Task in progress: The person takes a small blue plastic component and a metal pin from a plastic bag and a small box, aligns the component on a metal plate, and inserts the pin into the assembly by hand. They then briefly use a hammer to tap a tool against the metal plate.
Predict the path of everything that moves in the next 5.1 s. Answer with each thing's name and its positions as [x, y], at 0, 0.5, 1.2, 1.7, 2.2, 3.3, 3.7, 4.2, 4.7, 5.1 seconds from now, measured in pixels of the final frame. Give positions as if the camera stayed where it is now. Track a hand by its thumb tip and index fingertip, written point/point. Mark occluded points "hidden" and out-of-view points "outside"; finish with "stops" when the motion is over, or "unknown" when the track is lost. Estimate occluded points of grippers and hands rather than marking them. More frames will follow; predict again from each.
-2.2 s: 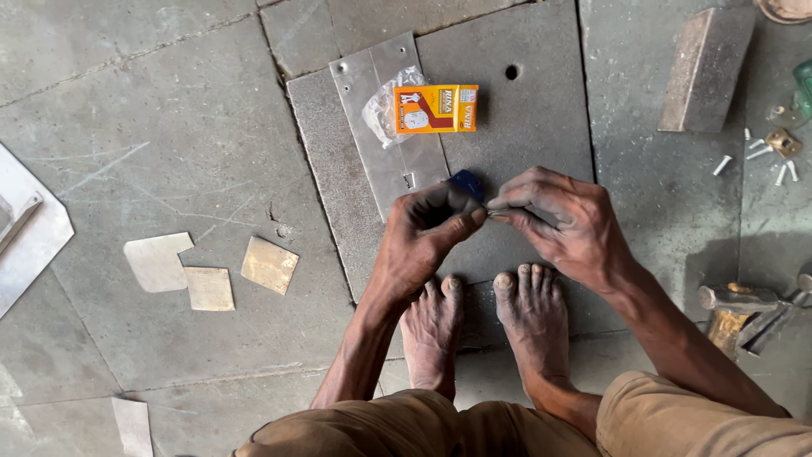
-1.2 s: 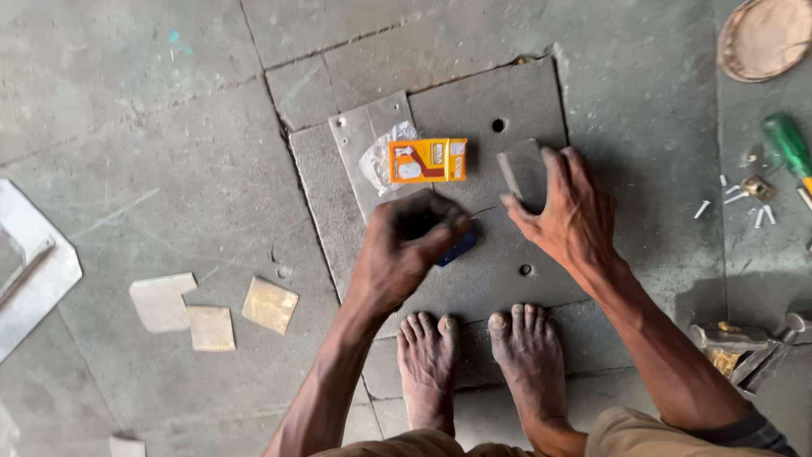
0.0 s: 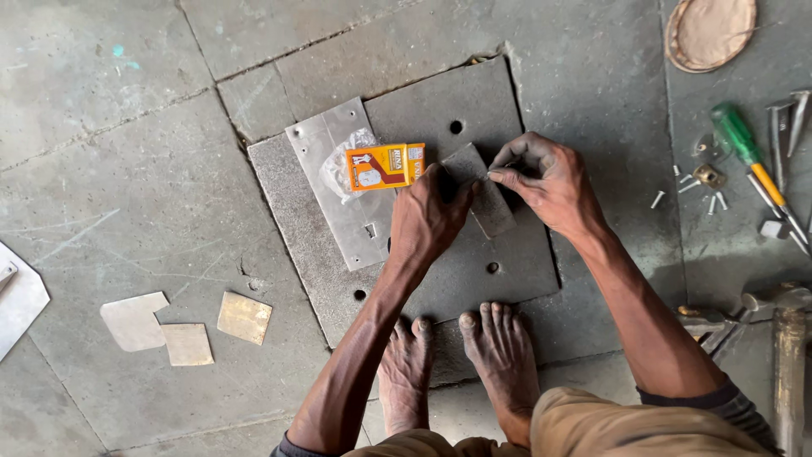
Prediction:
wooden-handled hammer: [702, 328] [702, 328] [661, 300] [545, 199] [536, 196] [579, 251] [572, 209] [544, 209] [572, 241] [570, 290]
thin metal pin: [490, 173] [477, 185] [481, 173] hidden hidden [479, 172] [477, 174] hidden hidden hidden
left hand: [475, 182]/[444, 182] [451, 198]/[430, 190] [457, 184]/[434, 204] [462, 176]/[442, 190] [459, 179]/[439, 202] [462, 179]/[443, 202] [461, 181]/[444, 204] [464, 179]/[442, 197] stops
right hand: [493, 172]/[502, 161] [765, 292]/[796, 282] [646, 338]/[676, 305] [557, 229]/[559, 184] [546, 234]/[551, 194] [552, 213]/[591, 188] [559, 213]/[583, 166] [528, 218]/[543, 175] [530, 186]/[529, 167] [499, 164]/[505, 152]

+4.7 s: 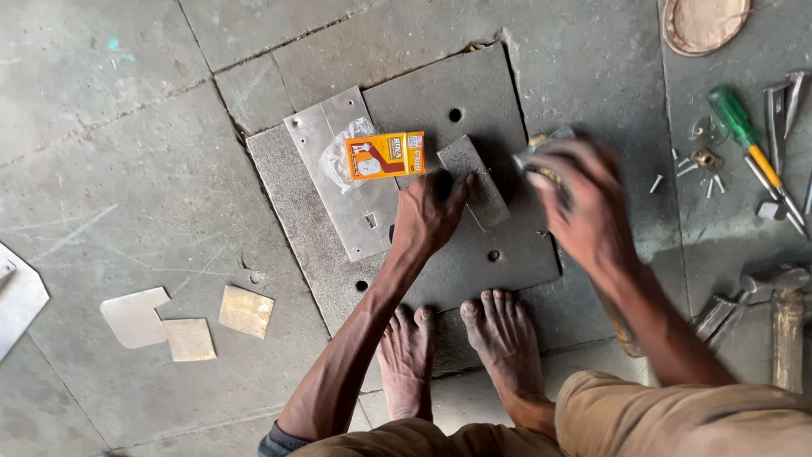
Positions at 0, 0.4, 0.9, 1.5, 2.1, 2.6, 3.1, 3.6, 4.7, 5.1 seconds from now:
small orange box: [384, 155] [384, 155] [384, 155] [384, 155] [384, 155] [395, 225] [375, 274] [375, 274] outside outside
clear plastic bag: [337, 156] [337, 156] [337, 156] [337, 156] [337, 156] [395, 176] [415, 202] [419, 208] outside outside
wooden-handled hammer: [577, 228] [570, 273] stops
small silver keys: hidden hidden hidden [480, 207] [416, 94] [491, 168] [436, 203] hidden hidden hidden
left hand: [467, 179]/[448, 200] [470, 177]/[448, 194] [469, 172]/[451, 186] [429, 243]/[423, 215] [367, 182]/[346, 167] [363, 177]/[359, 181] [391, 190]/[389, 192] [373, 192]/[372, 196] [367, 208]/[368, 197] [346, 260]/[344, 252]
right hand: [535, 180]/[533, 162] [502, 162]/[508, 151] [490, 188]/[486, 166] [477, 236]/[474, 233] [420, 159]/[414, 107] [482, 184]/[475, 162] [431, 230]/[431, 177] [434, 253]/[432, 192] outside outside

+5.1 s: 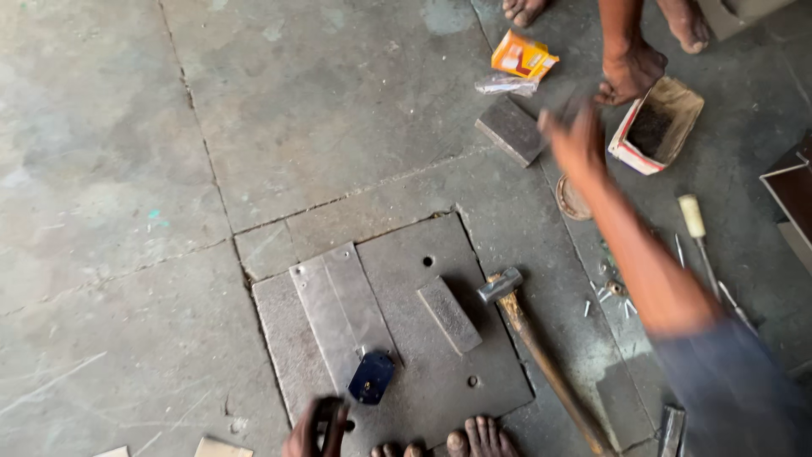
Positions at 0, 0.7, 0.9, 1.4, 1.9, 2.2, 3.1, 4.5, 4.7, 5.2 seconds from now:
blue lock component: [372, 377] [372, 377] [372, 377] [380, 386] [361, 353] [362, 353] [385, 366] [417, 369] [422, 374] [422, 378]
rectangular metal plate with keyhole: [345, 317] [345, 317] [345, 317] [345, 317] [345, 317] [345, 317] [355, 323] [384, 323] [389, 326] [389, 330]
narrow steel block: [449, 315] [449, 315] [449, 315] [452, 254] [464, 228] stops
wooden-handled hammer: [533, 343] [563, 413] [543, 401] stops
left hand: [345, 393]/[341, 386] [370, 450]/[358, 442] [377, 439]/[365, 427] [361, 384]/[369, 373] [344, 371]/[341, 363] [347, 379]/[328, 350] [356, 371]/[351, 348] [393, 398]/[397, 381] stops
right hand: [533, 102]/[584, 81] outside/[543, 447] [489, 410]/[480, 373] [430, 299]/[421, 262] [389, 351]/[387, 320] [400, 343]/[402, 317] [420, 351]/[418, 344] [442, 366]/[438, 366] [447, 372]/[444, 371] [447, 357]/[448, 368]

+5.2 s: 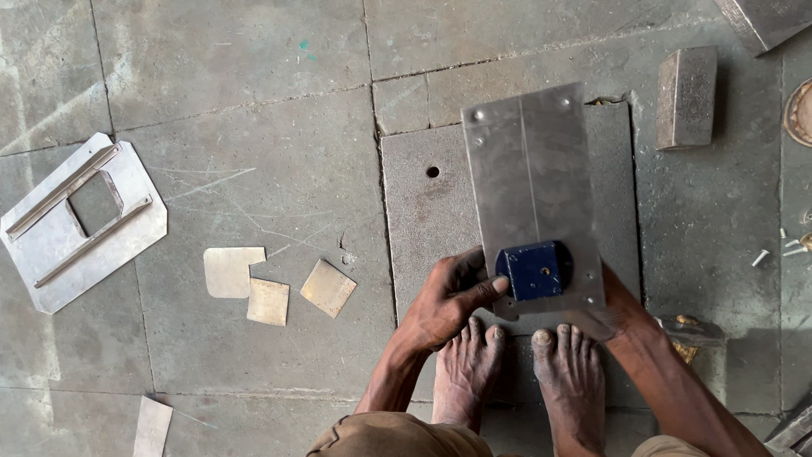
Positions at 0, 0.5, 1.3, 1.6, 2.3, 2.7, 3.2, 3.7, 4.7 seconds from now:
blue lock component: [534, 270] [518, 261] [542, 272] [546, 274] [539, 267] [540, 270] hidden hidden [563, 286]
rectangular metal plate with keyhole: [533, 203] [523, 193] [557, 196] [561, 198] [547, 194] [573, 197] [615, 372] [623, 337] [619, 216]
left hand: [507, 282]/[514, 262] [491, 267]/[497, 260] [513, 277]/[514, 281] [515, 279]/[518, 282] [510, 272]/[515, 272] [505, 276]/[490, 277] [537, 324]/[534, 321] [537, 333]/[530, 346] [515, 289]/[506, 283]
right hand: [565, 261]/[559, 272] [555, 272]/[562, 264] [559, 279]/[544, 271] [557, 277]/[540, 273] [601, 255]/[569, 262] [574, 269]/[567, 253] [626, 329]/[625, 322] [669, 378]/[644, 353] [595, 296]/[599, 289]

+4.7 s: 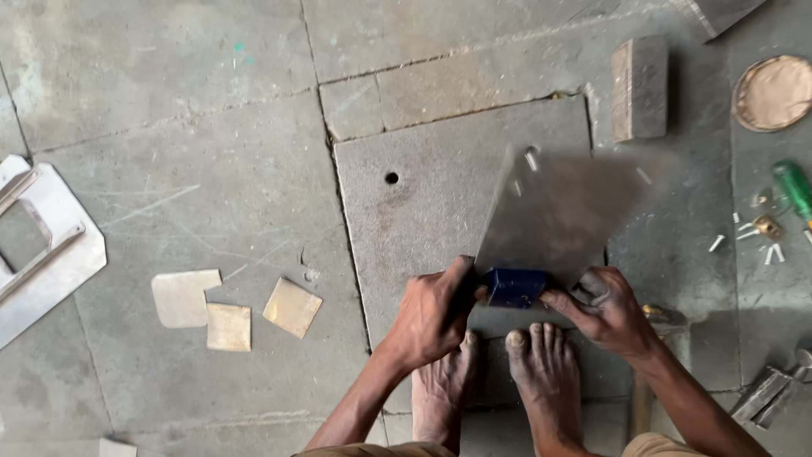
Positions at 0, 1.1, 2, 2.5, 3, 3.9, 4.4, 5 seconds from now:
blue lock component: [515, 288] [501, 278] [512, 291] [521, 302] [570, 294] [565, 295] [567, 300] [557, 298]
rectangular metal plate with keyhole: [558, 222] [525, 192] [576, 379] [564, 200] [639, 185] [633, 191] [644, 191] [619, 189]
left hand: [469, 296]/[460, 289] [496, 305]/[487, 275] [471, 354]/[446, 352] [511, 330]/[524, 285] [545, 327]/[568, 271] [545, 323]/[565, 270] [545, 337]/[563, 275] [537, 334]/[557, 275]
right hand: [546, 294]/[549, 286] [538, 302]/[571, 225] [616, 280]/[644, 230] [587, 364]/[643, 239] [592, 346]/[634, 259] [578, 349]/[619, 262] [587, 356]/[620, 269] [582, 349]/[614, 265]

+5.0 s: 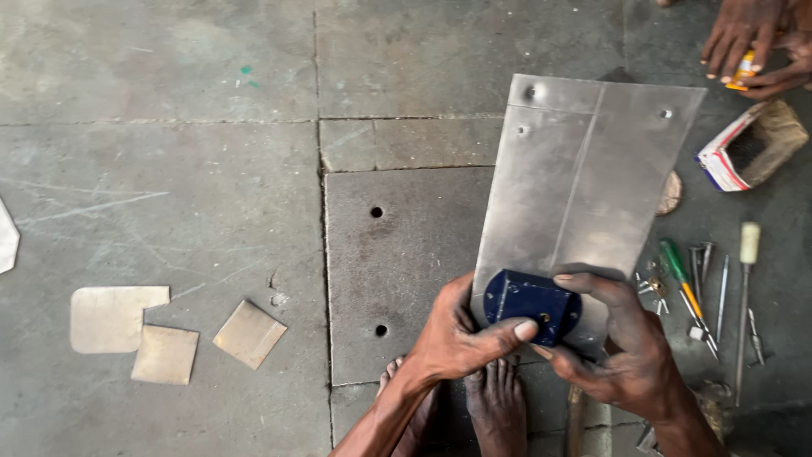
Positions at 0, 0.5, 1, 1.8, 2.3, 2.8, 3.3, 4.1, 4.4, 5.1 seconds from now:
blue lock component: [533, 307] [532, 307] [533, 307] hidden hidden hidden [509, 330] [513, 313] stops
rectangular metal plate with keyhole: [577, 218] [576, 218] [583, 214] [701, 350] [618, 394] [625, 398] [601, 239] [539, 237] stops
left hand: [530, 331]/[529, 291] [524, 333]/[529, 288] [528, 329]/[529, 293] [507, 327]/[507, 334] [549, 384]/[568, 407] [535, 403]/[560, 410] [518, 364]/[508, 320] [511, 327]/[507, 303] stops
right hand: [552, 352]/[572, 279] [551, 353]/[571, 277] [552, 352]/[572, 277] [646, 302]/[645, 251] [606, 323]/[656, 261] [604, 317]/[649, 260] [582, 358]/[640, 291] [527, 357]/[540, 288] stops

